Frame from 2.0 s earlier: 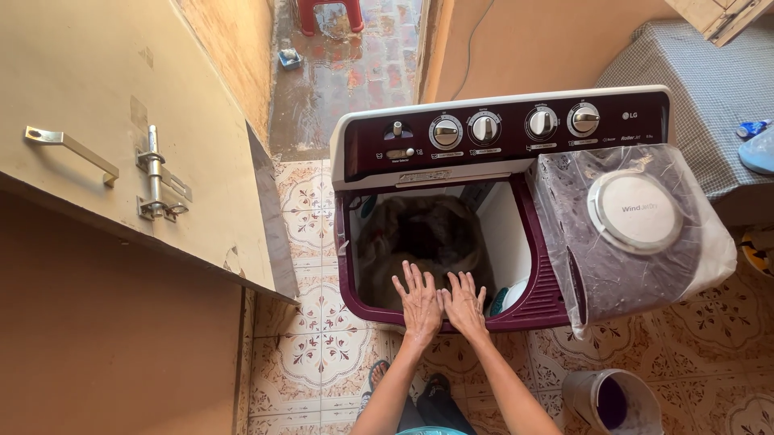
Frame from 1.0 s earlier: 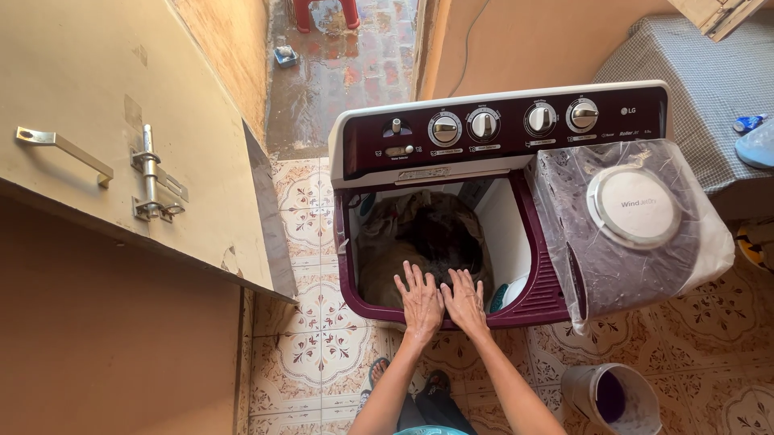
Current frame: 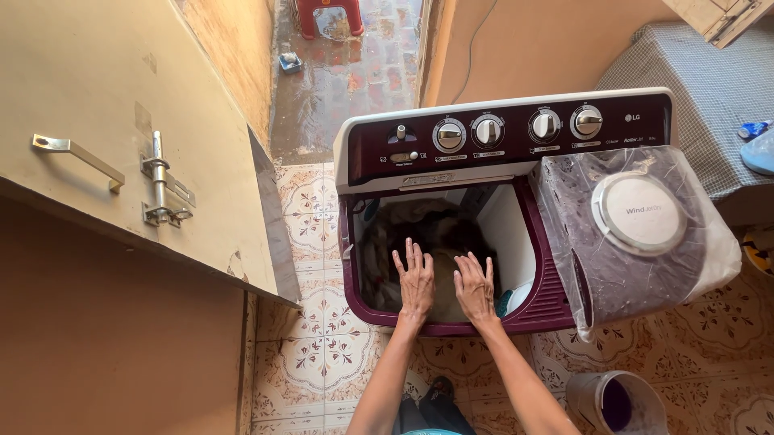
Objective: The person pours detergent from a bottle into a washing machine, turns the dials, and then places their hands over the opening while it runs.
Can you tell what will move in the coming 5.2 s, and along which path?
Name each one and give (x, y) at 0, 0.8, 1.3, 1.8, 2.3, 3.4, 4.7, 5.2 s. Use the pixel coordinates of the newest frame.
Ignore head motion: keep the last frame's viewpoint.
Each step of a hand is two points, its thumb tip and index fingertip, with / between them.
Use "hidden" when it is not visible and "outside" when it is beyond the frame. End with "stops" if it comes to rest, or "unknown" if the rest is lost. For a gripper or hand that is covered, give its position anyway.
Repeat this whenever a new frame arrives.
left hand: (425, 271)/(424, 253) (429, 274)/(429, 256) (429, 275)/(431, 256) (436, 277)/(437, 259) (444, 278)/(440, 256) (454, 269)/(444, 249) (467, 263)/(447, 241) (465, 266)/(446, 243)
right hand: (457, 270)/(459, 255) (452, 274)/(457, 252) (452, 274)/(457, 252) (454, 276)/(460, 253) (453, 280)/(457, 257) (461, 279)/(465, 254) (470, 273)/(473, 245) (469, 273)/(474, 245)

